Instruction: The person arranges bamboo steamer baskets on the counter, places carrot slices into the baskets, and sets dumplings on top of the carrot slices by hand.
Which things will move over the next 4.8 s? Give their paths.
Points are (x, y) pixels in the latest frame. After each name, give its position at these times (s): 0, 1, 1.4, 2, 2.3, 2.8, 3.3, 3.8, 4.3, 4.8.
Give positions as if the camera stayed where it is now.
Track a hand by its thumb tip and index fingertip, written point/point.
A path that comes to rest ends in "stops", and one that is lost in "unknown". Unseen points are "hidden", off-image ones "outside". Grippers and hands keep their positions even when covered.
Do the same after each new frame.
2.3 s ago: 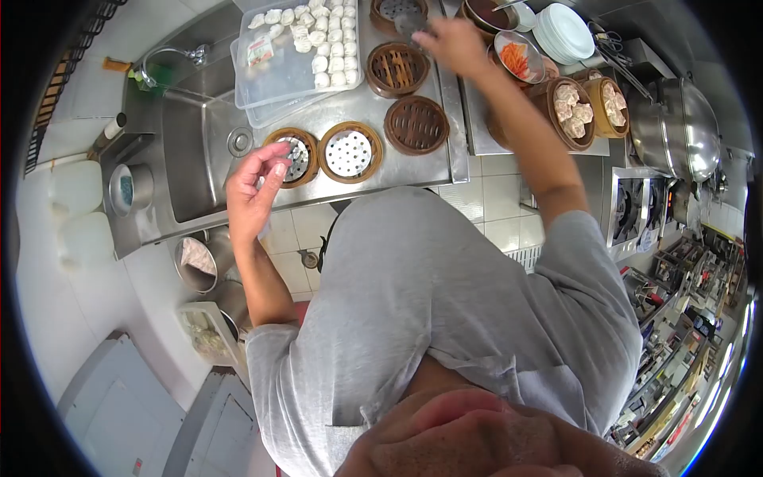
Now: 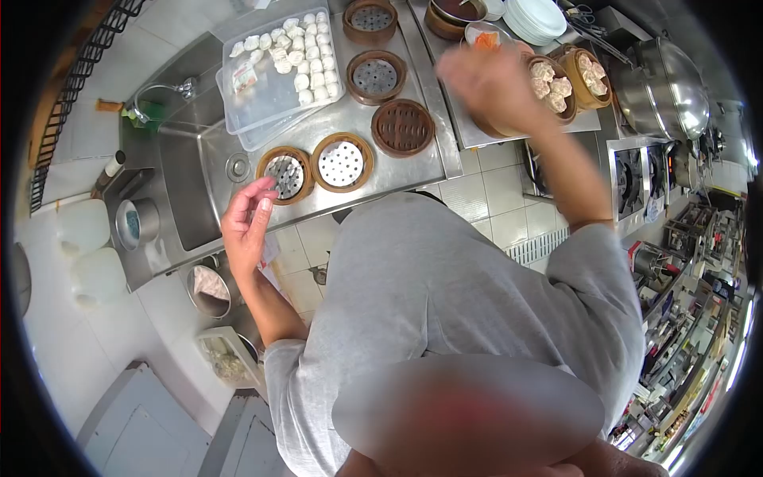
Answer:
light bamboo steamer basket: hidden hidden (103, 169) (219, 220) (268, 238) (263, 214) (267, 214) (196, 83) (256, 47) (254, 104)
brown bamboo steamer basket: hidden hidden hidden hidden (438, 185) (434, 152) (423, 165) (549, 57) (571, 48) (517, 73)
right hand: (455, 71)/(453, 65) (161, 74)/(141, 48) unknown

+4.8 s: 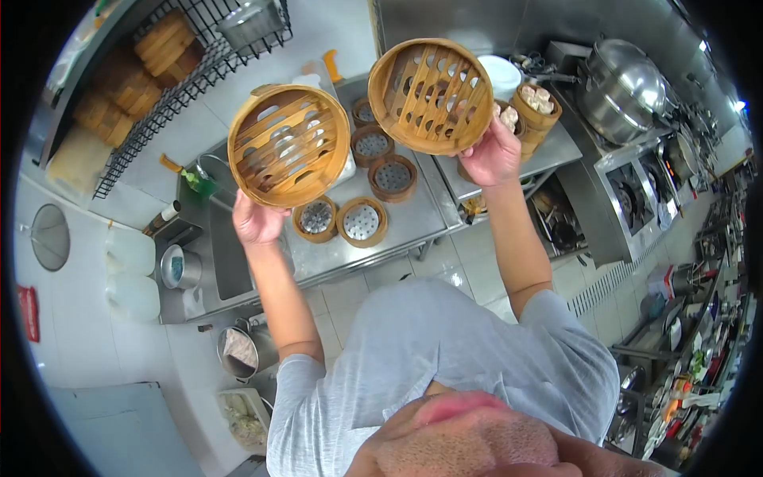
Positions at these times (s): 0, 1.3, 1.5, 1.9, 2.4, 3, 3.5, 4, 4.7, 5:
light bamboo steamer basket: (288, 145) (311, 263) stops
brown bamboo steamer basket: (430, 97) (412, 215) (414, 214) (421, 208) stops
dark stack of steamers with dumplings: (507, 123) (507, 123) (507, 123) (507, 123) (494, 133) (516, 120) (525, 117) stops
light stack of steamers with dumplings: (535, 116) (535, 116) (535, 116) (535, 116) (542, 110) (548, 106) (554, 103) stops
short stack of steamers with dumplings: hidden hidden hidden hidden (549, 93) (549, 93) (549, 93) (549, 93) (561, 111) (560, 111)
left hand: (247, 196)/(259, 162) (318, 286)/(312, 277) (314, 285)/(308, 273) (412, 189)/(406, 174) (477, 142)/(473, 149) (502, 129)/(494, 135) (510, 126)/(498, 129) (547, 120)/(537, 136) (567, 155)/(556, 157) (572, 134)/(545, 134)
right hand: (490, 120)/(472, 106) (418, 242)/(422, 224) (430, 239)/(437, 217) (511, 190)/(529, 180) (530, 152)/(545, 124) (537, 146)/(547, 123) (543, 143)/(553, 122) (567, 102)/(557, 100) (576, 111)/(568, 118) (573, 99)/(557, 104)

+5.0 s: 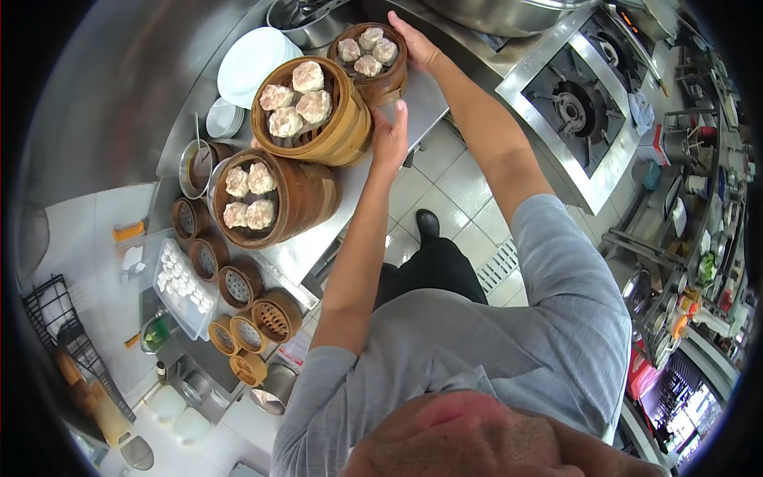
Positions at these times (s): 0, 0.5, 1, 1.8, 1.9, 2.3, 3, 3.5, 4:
dark stack of steamers with dumplings: (269, 198) (269, 198) (269, 198) (269, 198) (269, 198) (269, 198) (322, 135) (334, 132) (334, 132)
light stack of steamers with dumplings: (311, 111) (311, 111) (311, 111) (311, 111) (311, 111) (311, 111) (391, 83) (390, 63) (295, 145)
short stack of steamers with dumplings: (370, 61) (436, 83) (289, 68) (262, 96) (262, 95) (286, 72) (398, 13) outside (266, 100)
left hand: (403, 102)/(370, 108) (451, 130)/(415, 106) (321, 172)/(312, 120) (196, 189)/(250, 152) (198, 192)/(246, 154) (235, 275)/(251, 237) (286, 174)/(308, 149) (309, 259)/(303, 234) (239, 373)/(234, 373)
right hand: (391, 14)/(372, 34) (481, 59)/(453, 57) outside outside/(257, 36) outside/(257, 36) (349, 31)/(322, 50) (423, 14)/(397, 23) (447, 15)/(422, 17) (322, 275)/(317, 264)

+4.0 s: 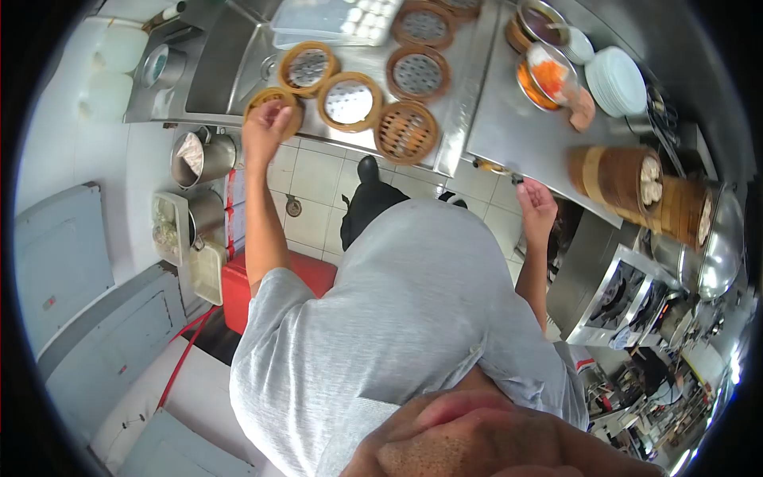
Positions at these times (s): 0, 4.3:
left hand: (288, 112)/(276, 104) (247, 152)/(248, 144)

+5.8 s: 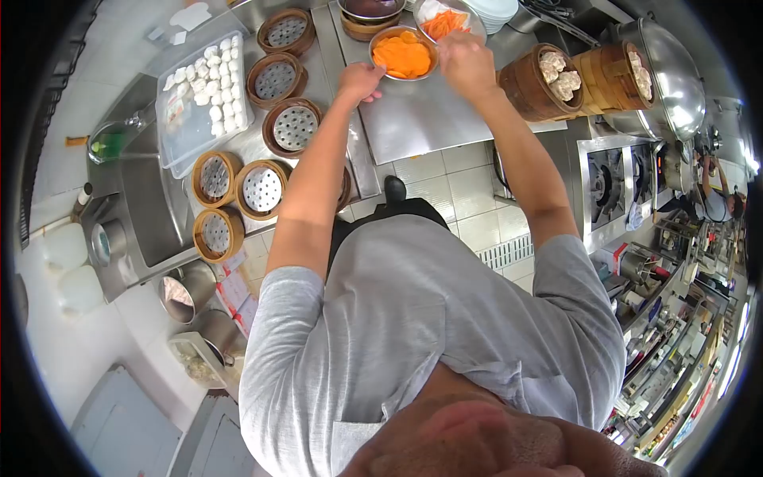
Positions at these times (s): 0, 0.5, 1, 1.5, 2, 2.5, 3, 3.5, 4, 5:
clear bowl of shredded carrot: (447, 21) (414, 49) stops
metal bowl of carrot slices: (402, 55) (379, 99) (385, 102) (352, 124) stops
dark bamboo steamer basket: (286, 32) (286, 32) (286, 32) (286, 32) (286, 32) (282, 37) (273, 86) (267, 176) (207, 242) (207, 242)
handful of carrot slices: hidden hidden hidden (305, 136) (202, 198) (219, 242) (211, 256) (232, 221) (249, 208) (234, 219)
left hand: (383, 68)/(376, 76) (353, 113)/(352, 118) (365, 116)/(364, 121) (278, 127)/(310, 115) (193, 210)/(200, 177) (219, 244)/(216, 225) (211, 259)/(207, 241) (232, 225)/(232, 201) (254, 217)/(248, 186) (235, 225)/(232, 201)
right hand: (442, 49)/(445, 50) (421, 71)/(418, 65) (403, 104)/(398, 86) (309, 131)/(308, 120) (211, 177)/(208, 170) (299, 49)/(296, 36) (295, 61)/(297, 47) (311, 182)/(303, 160) (270, 214)/(261, 192) (257, 196)/(257, 184)

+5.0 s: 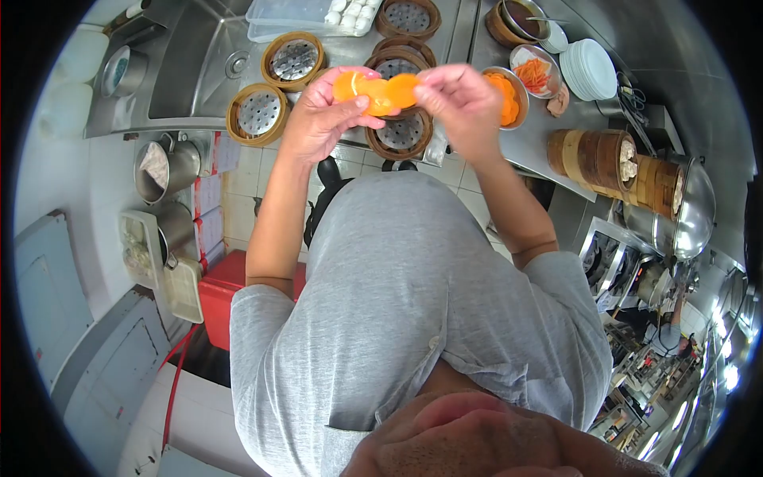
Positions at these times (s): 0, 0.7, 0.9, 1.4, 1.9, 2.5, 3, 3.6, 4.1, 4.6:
dark bamboo steamer basket: (398, 66) (398, 66) (398, 66) (398, 66) (398, 66) (398, 66) (406, 83) (421, 20) (424, 28) (424, 28)
handful of carrot slices: (364, 92) (339, 100) (350, 87) (339, 94) (370, 93) (326, 104) (324, 106) (335, 97) (372, 84) (338, 103)
carrot slice: (404, 89) (390, 73) (391, 72) (391, 72) (391, 72) (391, 72) (391, 72) (418, 13) (422, 13) hidden
carrot slice: hidden hidden (377, 95) (413, 82) hidden hidden (413, 82) (432, 29) stops
carrot slice: hidden hidden hidden hidden hidden (395, 92) (397, 93) (413, 29) stops
left hand: (364, 97)/(372, 75) (346, 101)/(344, 85) (369, 92)/(367, 77) (338, 96)/(355, 78) (375, 97)/(382, 88) (328, 106)/(339, 85) (326, 108)/(334, 85) (330, 109)/(345, 80) (372, 91)/(381, 71) (339, 108)/(345, 93)
right hand: (421, 87)/(427, 78) (397, 64)/(398, 59) (389, 89)/(386, 87) (423, 73)/(422, 72) (386, 80)/(390, 78) (398, 91)/(404, 85) (425, 74)/(437, 75) (444, 22)/(454, 28) (384, 95)/(393, 83) (428, 85)/(429, 83)

